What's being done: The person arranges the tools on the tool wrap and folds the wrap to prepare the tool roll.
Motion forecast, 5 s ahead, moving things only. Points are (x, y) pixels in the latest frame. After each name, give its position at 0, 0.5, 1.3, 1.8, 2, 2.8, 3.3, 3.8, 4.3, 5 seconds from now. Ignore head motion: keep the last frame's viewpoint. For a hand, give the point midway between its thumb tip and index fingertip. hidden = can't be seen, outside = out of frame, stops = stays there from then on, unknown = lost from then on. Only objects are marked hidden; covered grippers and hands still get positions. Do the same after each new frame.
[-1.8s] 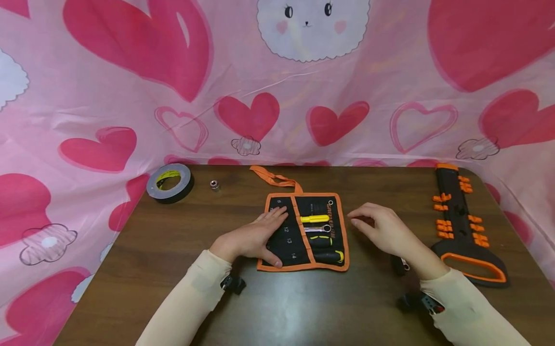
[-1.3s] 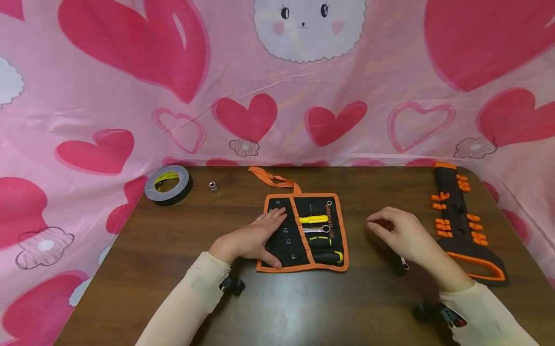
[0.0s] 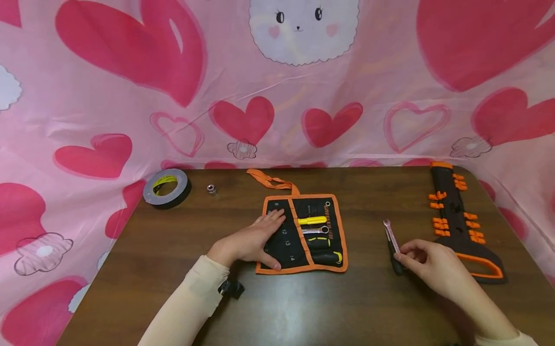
small black screwdriver: (393, 254) (388, 249) (382, 246) (379, 237) (376, 231) (360, 221) (349, 217) (335, 214) (326, 212) (317, 210)
right hand: (401, 258) (400, 267) (397, 262) (394, 253) (391, 245) (376, 229) (365, 223) (352, 217) (342, 214) (331, 210)

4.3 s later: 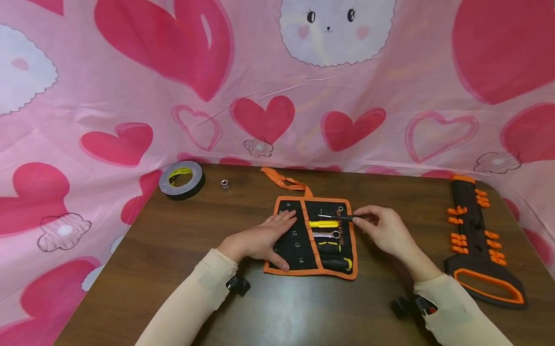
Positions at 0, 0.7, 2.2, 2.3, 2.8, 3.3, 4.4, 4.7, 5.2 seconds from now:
small black screwdriver: (341, 217) (332, 214) (322, 214) (321, 214) (319, 215) stops
right hand: (355, 220) (345, 215) (328, 213) (327, 213) (324, 213) (322, 213) (324, 213) (332, 212) (345, 216)

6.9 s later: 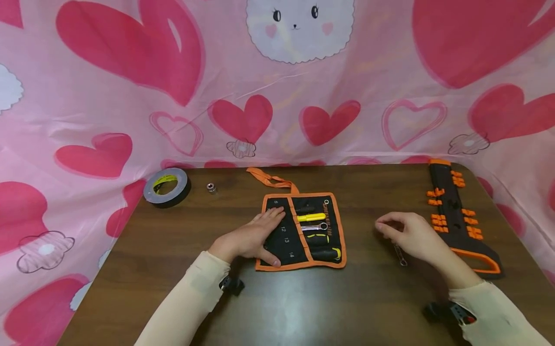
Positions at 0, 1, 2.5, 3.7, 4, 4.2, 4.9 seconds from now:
small silver combination wrench: (397, 249) (389, 237) (375, 235) (346, 216) (337, 213) (333, 211) (321, 207)
right hand: (377, 228) (398, 245) (394, 253) (375, 230) (367, 226) (363, 223) (349, 217)

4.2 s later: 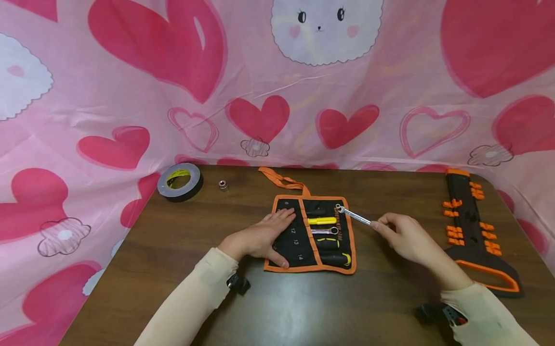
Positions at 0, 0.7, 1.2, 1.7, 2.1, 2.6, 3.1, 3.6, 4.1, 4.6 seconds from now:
small silver combination wrench: (359, 218) (348, 213) (338, 208) (329, 206) (326, 205) (323, 206) (319, 205) (317, 204) stops
right hand: (375, 229) (361, 222) (354, 214) (343, 211) (341, 209) (337, 209) (334, 206) stops

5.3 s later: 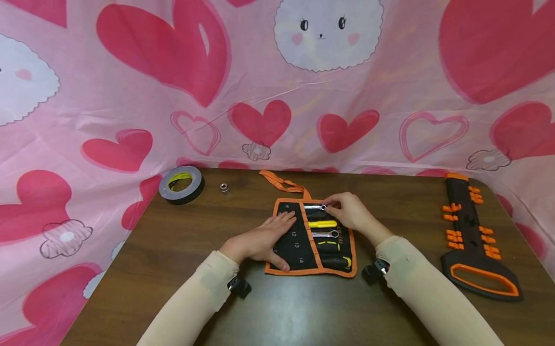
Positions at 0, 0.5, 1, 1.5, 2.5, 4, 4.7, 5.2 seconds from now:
black and orange tool wrap: (312, 237) (312, 237) (312, 237) (312, 237) (312, 237) (311, 228) stops
right hand: (325, 208) (333, 209) (339, 216) (348, 241) (342, 272) (345, 256) (345, 244) (347, 239)

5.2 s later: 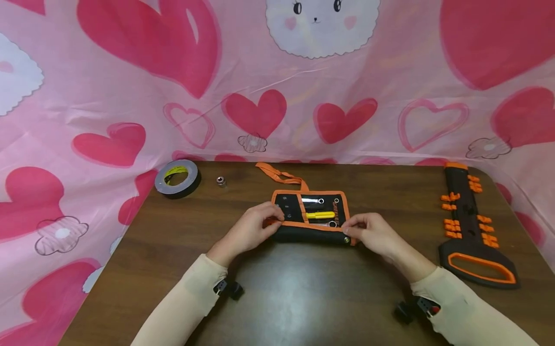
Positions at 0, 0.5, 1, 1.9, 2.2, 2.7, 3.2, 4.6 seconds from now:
black and orange tool wrap: (310, 218) (310, 217) (310, 217) (309, 214) (309, 214) (309, 213) (309, 213) (309, 206)
left hand: (284, 226) (293, 238) (294, 237) (293, 223) (293, 219) (292, 216) (289, 215) (281, 209)
right hand: (344, 232) (344, 230) (336, 236) (334, 226) (333, 221) (333, 217) (334, 216) (335, 204)

